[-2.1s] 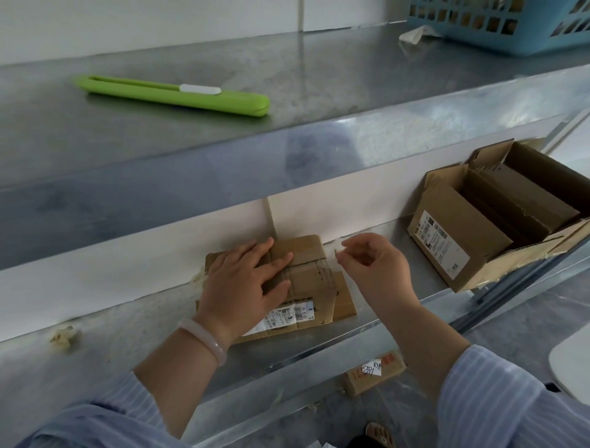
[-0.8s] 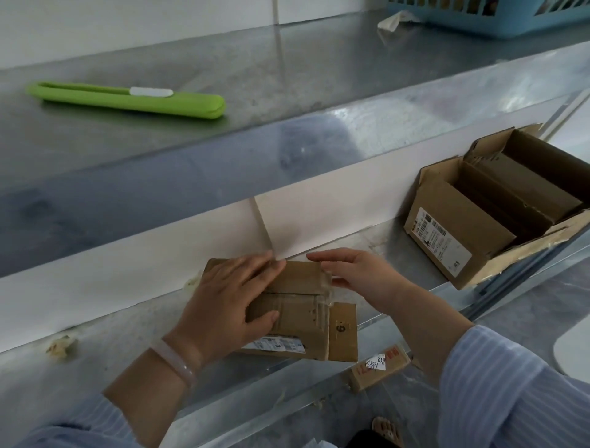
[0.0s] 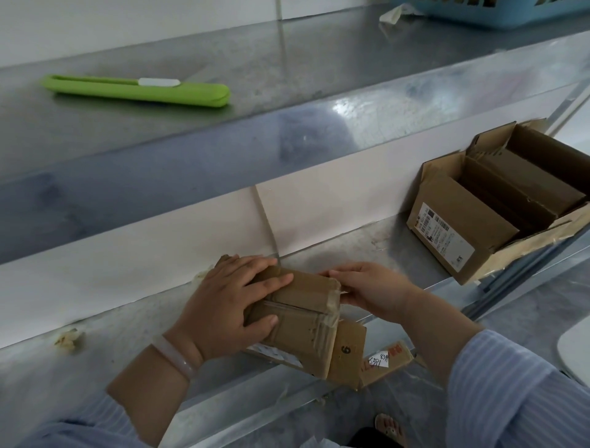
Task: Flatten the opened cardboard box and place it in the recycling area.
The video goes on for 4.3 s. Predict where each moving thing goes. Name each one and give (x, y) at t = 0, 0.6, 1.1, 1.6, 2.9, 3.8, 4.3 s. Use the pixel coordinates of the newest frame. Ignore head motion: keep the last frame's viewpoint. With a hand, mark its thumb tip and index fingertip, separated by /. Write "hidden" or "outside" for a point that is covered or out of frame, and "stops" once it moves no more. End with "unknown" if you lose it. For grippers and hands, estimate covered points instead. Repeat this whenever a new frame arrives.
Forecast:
small brown cardboard box: (281, 319) (282, 319) (284, 307) (281, 294) (277, 290) stops
strip of clear yellowish packing tape: (334, 292) (334, 292) (334, 276) (340, 255) (313, 240) (308, 263) (306, 264)
left hand: (275, 313)/(290, 273) (275, 311)/(290, 271) (279, 298)/(287, 262) (282, 283)/(284, 250) (284, 278)/(284, 246) (282, 279)/(282, 242) (283, 279)/(281, 246)
right hand: (329, 275)/(315, 281) (324, 292)/(317, 290) (335, 258)/(331, 266) (350, 229)/(345, 233) (312, 234)/(312, 235) (318, 257)/(311, 231) (332, 289)/(320, 280)

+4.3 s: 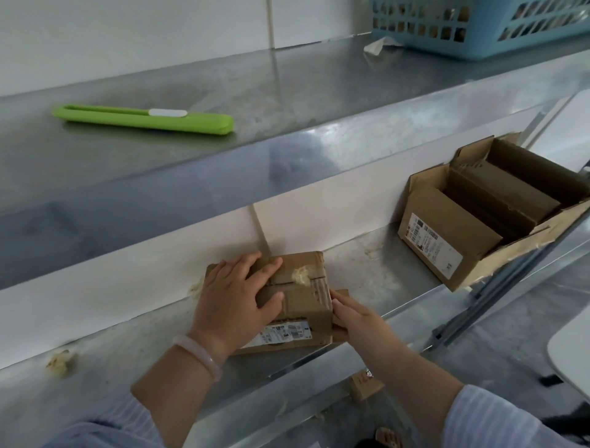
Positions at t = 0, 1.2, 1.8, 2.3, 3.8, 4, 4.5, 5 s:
small brown cardboard box: (275, 302) (255, 299) (252, 293) (216, 284) (235, 299) (229, 302) (229, 298) (227, 303)
strip of clear yellowish packing tape: (301, 275) (195, 304) (212, 276) (266, 247) (285, 285) (275, 288) (273, 269) (267, 284)
left hand: (279, 291)/(277, 259) (213, 317)/(211, 310) (204, 299)/(184, 291) (207, 286)/(162, 242) (239, 302)/(211, 255) (231, 305)/(203, 255) (229, 295)/(202, 246) (227, 298)/(202, 251)
right hand: (327, 300)/(316, 291) (236, 327)/(249, 280) (246, 305)/(254, 261) (270, 287)/(272, 240) (271, 273)/(271, 267) (268, 272)/(266, 277) (267, 268)/(261, 257) (241, 279)/(234, 274)

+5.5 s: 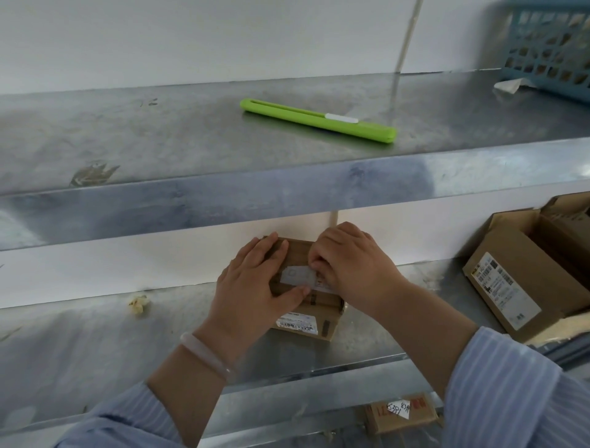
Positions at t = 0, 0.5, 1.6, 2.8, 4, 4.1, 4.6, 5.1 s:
small brown cardboard box: (302, 291) (303, 290) (295, 279) (289, 326) (291, 327) (291, 326) (297, 327) (305, 322)
strip of clear yellowish packing tape: hidden hidden (346, 271) (269, 284) (301, 299) (304, 299) (322, 286) (338, 274)
left hand: (306, 284)/(285, 238) (306, 283)/(285, 237) (292, 270)/(265, 231) (277, 322)/(267, 279) (279, 321)/(267, 277) (277, 321)/(266, 276) (292, 312)/(285, 285) (289, 313)/(284, 279)
right hand: (317, 261)/(319, 265) (317, 260)/(320, 266) (370, 238)/(362, 248) (277, 296)/(265, 285) (306, 294)/(303, 295) (302, 287)/(294, 285) (304, 299)/(306, 289) (351, 266)/(346, 266)

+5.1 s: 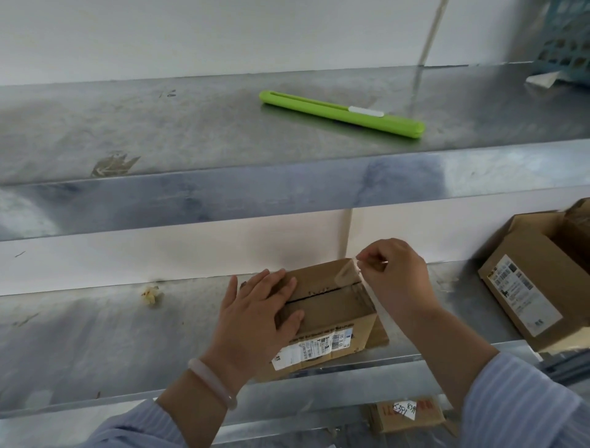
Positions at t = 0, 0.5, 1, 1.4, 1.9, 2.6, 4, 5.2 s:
small brown cardboard box: (315, 320) (311, 320) (311, 320) (312, 320) (314, 319) (319, 317) (322, 316) (301, 320)
strip of clear yellowish packing tape: (350, 272) (318, 280) (335, 274) (329, 290) (342, 293) (361, 278) (410, 286) (444, 294)
left hand: (300, 310)/(295, 276) (299, 312)/(293, 283) (299, 312)/(293, 283) (299, 312)/(293, 285) (301, 311)/(295, 281) (302, 311)/(295, 279) (300, 312)/(293, 281) (225, 293)/(219, 320)
right hand: (364, 265)/(359, 264) (334, 284)/(317, 274) (341, 273)/(328, 257) (329, 280)/(315, 266) (334, 294)/(346, 284) (349, 277)/(359, 253) (402, 287)/(409, 285) (353, 286)/(355, 292)

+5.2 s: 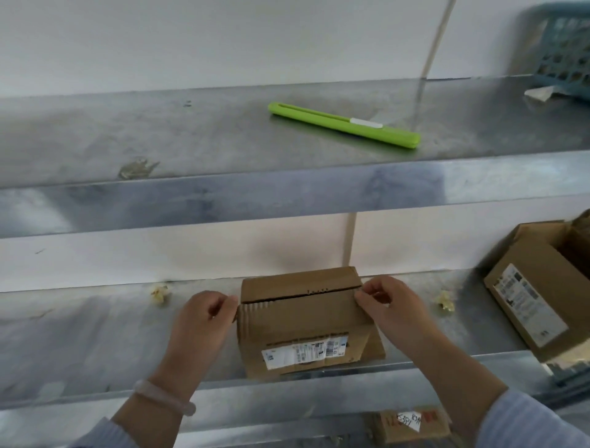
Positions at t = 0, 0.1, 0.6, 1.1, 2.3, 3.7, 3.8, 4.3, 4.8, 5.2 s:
small brown cardboard box: (304, 321) (306, 322) (305, 311) (302, 296) (318, 308) (318, 301) (317, 300) (318, 291) (314, 314) (318, 345)
left hand: (231, 293)/(226, 319) (235, 300)/(238, 318) (276, 327)/(252, 267) (249, 307)/(247, 251) (280, 319)/(245, 250) (255, 306)/(273, 298) (259, 307)/(271, 270) (264, 300)/(257, 242) (266, 299)/(235, 251) (269, 320)/(253, 287)
right hand: (357, 290)/(358, 296) (364, 280)/(353, 292) (341, 317)/(338, 261) (349, 296)/(350, 251) (377, 335)/(372, 292) (376, 329)/(375, 319) (374, 322)/(371, 310) (363, 304)/(412, 253) (382, 270)/(381, 274) (359, 312)/(380, 269)

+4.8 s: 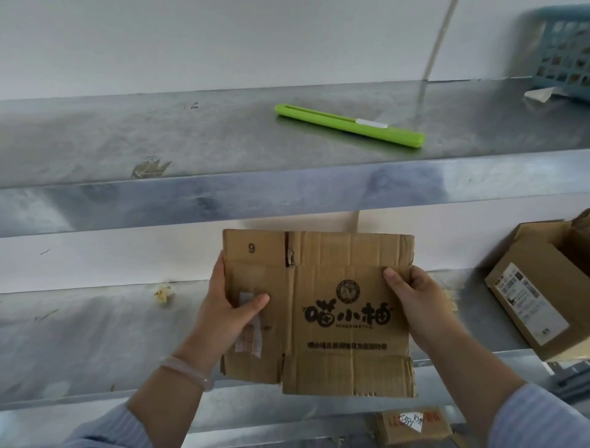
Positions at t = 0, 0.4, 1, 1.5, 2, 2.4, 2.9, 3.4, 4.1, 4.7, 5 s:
small brown cardboard box: (318, 312) (321, 344) (315, 343) (315, 335) (315, 334) (316, 334) (320, 333) (329, 353) (137, 389) outside outside
left hand: (270, 297)/(239, 250) (273, 319)/(256, 286) (311, 351)/(300, 313) (311, 338)/(299, 296) (311, 335)/(301, 301) (316, 363)/(300, 308) (301, 348)/(282, 315) (304, 395)/(270, 351) outside/(40, 401) outside outside
right hand: (385, 269)/(383, 273) (361, 311)/(382, 268) (326, 336)/(334, 296) (325, 329)/(336, 286) (329, 327)/(334, 288) (332, 355)/(337, 299) (355, 343)/(360, 296) (372, 374)/(380, 322) (188, 401)/(205, 324) outside outside

